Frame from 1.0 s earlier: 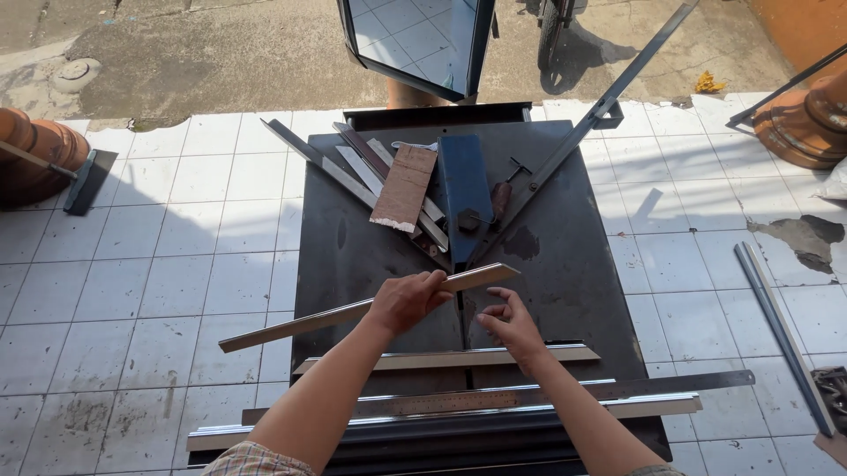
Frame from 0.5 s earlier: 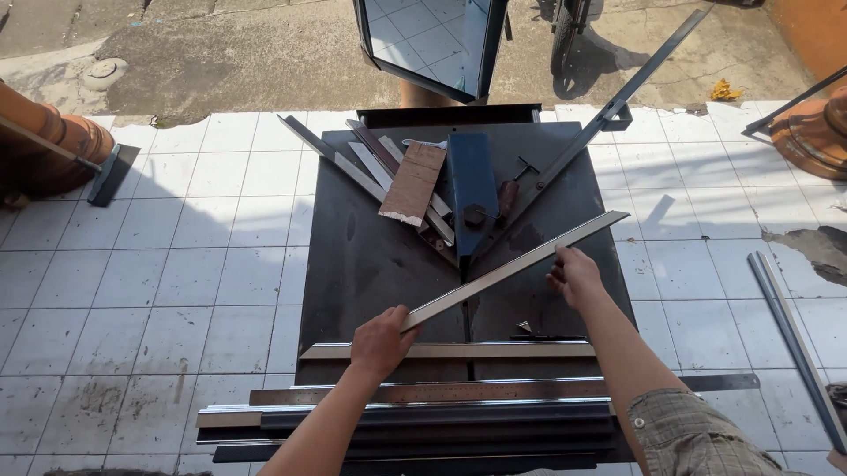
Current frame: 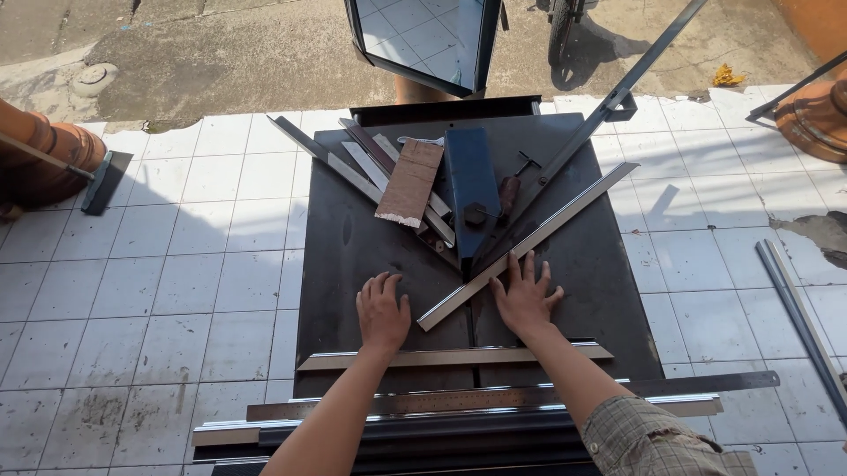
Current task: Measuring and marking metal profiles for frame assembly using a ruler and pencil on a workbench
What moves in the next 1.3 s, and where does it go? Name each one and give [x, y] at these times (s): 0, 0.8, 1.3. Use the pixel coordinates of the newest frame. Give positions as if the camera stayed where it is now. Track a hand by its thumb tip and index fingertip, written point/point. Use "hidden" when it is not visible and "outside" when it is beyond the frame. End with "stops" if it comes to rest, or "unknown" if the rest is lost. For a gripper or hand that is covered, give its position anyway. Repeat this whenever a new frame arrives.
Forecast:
silver mitred frame profile strip: [529, 243] [531, 220] [537, 209]
left hand: [404, 298]/[398, 278] [422, 291]/[394, 258] [421, 289]/[393, 257]
right hand: [494, 277]/[511, 256] [504, 247]/[517, 229] [516, 237]/[534, 217]

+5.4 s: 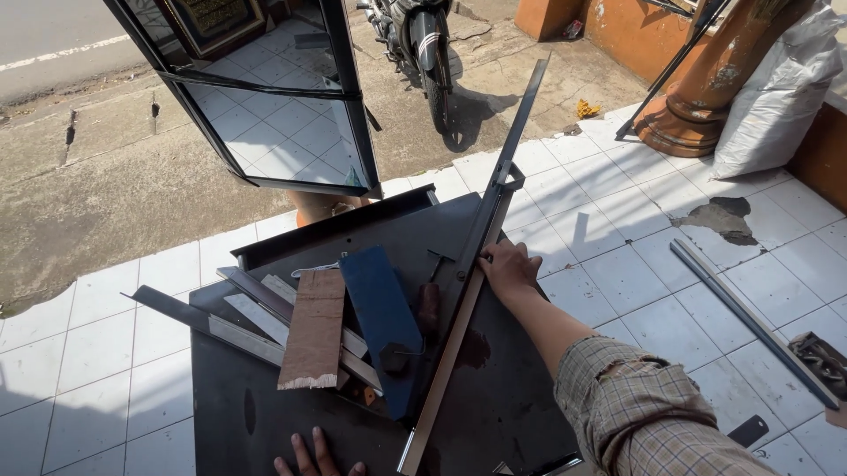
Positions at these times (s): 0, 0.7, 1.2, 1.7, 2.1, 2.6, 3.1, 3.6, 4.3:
silver mitred frame profile strip: [463, 320] [463, 318] [463, 318] [464, 318] [462, 319] [459, 315] [442, 281] [463, 317] [493, 374]
left hand: [362, 453]/[316, 430] [365, 452]/[319, 427] [363, 455]/[318, 425] [362, 457]/[317, 426] [362, 459]/[317, 427] [359, 456]/[316, 424] [347, 402]/[307, 377] [362, 454]/[318, 422] outside
right hand: [481, 260]/[484, 258] [470, 291]/[484, 256] [467, 292]/[471, 293] [452, 342]/[468, 304] [445, 361]/[456, 341] [431, 392]/[451, 341] [413, 348]/[435, 304] [430, 393]/[453, 342] [494, 412]/[471, 415]

